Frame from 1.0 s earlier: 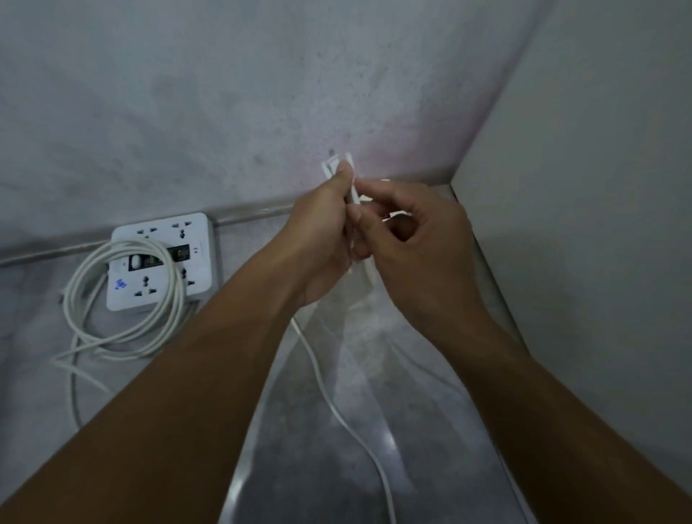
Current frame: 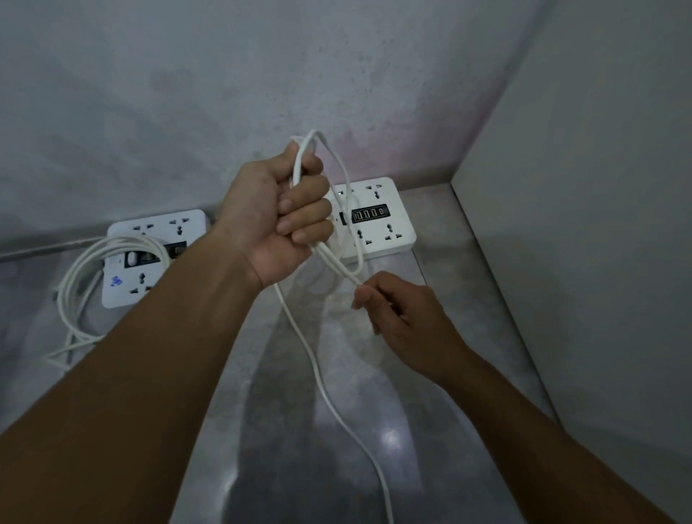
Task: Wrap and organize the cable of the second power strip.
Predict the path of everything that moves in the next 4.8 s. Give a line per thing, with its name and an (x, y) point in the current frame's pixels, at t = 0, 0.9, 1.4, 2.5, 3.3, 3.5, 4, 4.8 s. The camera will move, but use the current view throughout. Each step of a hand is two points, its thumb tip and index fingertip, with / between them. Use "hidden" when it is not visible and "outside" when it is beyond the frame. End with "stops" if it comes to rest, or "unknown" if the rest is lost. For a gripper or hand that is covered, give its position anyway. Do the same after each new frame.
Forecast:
white power cable with plug: (328, 216) (319, 277) (339, 271) (351, 212) (299, 219) (291, 212) (327, 231) (372, 237)
left hand: (309, 146)/(314, 166) (305, 210)/(288, 245) (335, 200)/(320, 241) (348, 165)/(365, 219) (266, 131)/(269, 147) (251, 129)/(257, 139) (316, 152)/(316, 183) (399, 210)/(414, 231)
right hand: (359, 286)/(358, 308) (432, 272)/(454, 280) (410, 255)/(420, 283) (372, 188)/(360, 191) (400, 286)/(414, 318) (405, 314)/(412, 322) (409, 273)/(407, 279) (417, 171)/(404, 166)

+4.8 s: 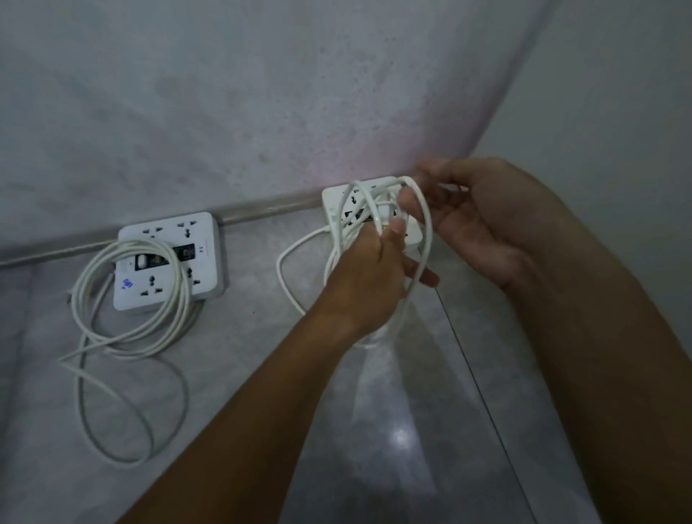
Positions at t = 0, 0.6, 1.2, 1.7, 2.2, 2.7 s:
white power cable with plug: (376, 238) (356, 236) (345, 246) (354, 257) (351, 269) (338, 252)
white square power strip: (371, 214) (371, 214) (371, 214) (362, 226) (372, 224) (367, 219)
left hand: (403, 210)/(419, 231) (324, 188)/(355, 198) (295, 178)/(319, 220) (326, 220)/(331, 227) (330, 240)/(323, 211) (341, 294)/(334, 263)
right hand: (421, 171)/(408, 166) (369, 257)/(379, 209) (393, 206)/(377, 212) (379, 209)/(371, 227) (369, 295)/(371, 245) (347, 281)/(361, 248)

